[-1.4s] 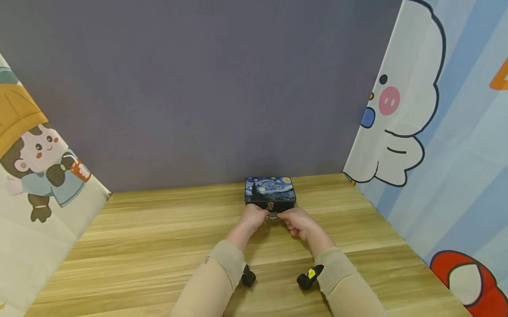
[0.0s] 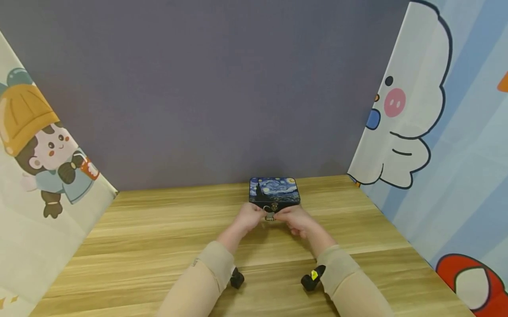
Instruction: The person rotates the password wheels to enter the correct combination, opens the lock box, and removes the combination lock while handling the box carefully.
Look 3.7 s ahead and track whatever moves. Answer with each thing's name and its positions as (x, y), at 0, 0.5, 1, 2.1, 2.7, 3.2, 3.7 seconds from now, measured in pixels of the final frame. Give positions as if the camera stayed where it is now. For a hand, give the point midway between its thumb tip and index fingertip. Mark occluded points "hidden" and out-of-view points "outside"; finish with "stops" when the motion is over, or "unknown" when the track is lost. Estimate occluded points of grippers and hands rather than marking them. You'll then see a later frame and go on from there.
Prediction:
small combination padlock: (270, 217) (272, 217) (277, 226) (287, 253) stops
left hand: (268, 217) (268, 220) (272, 229) (280, 254) (279, 257) (278, 257) (277, 250)
right hand: (276, 218) (278, 219) (284, 229) (296, 256) (295, 258) (297, 258) (296, 246)

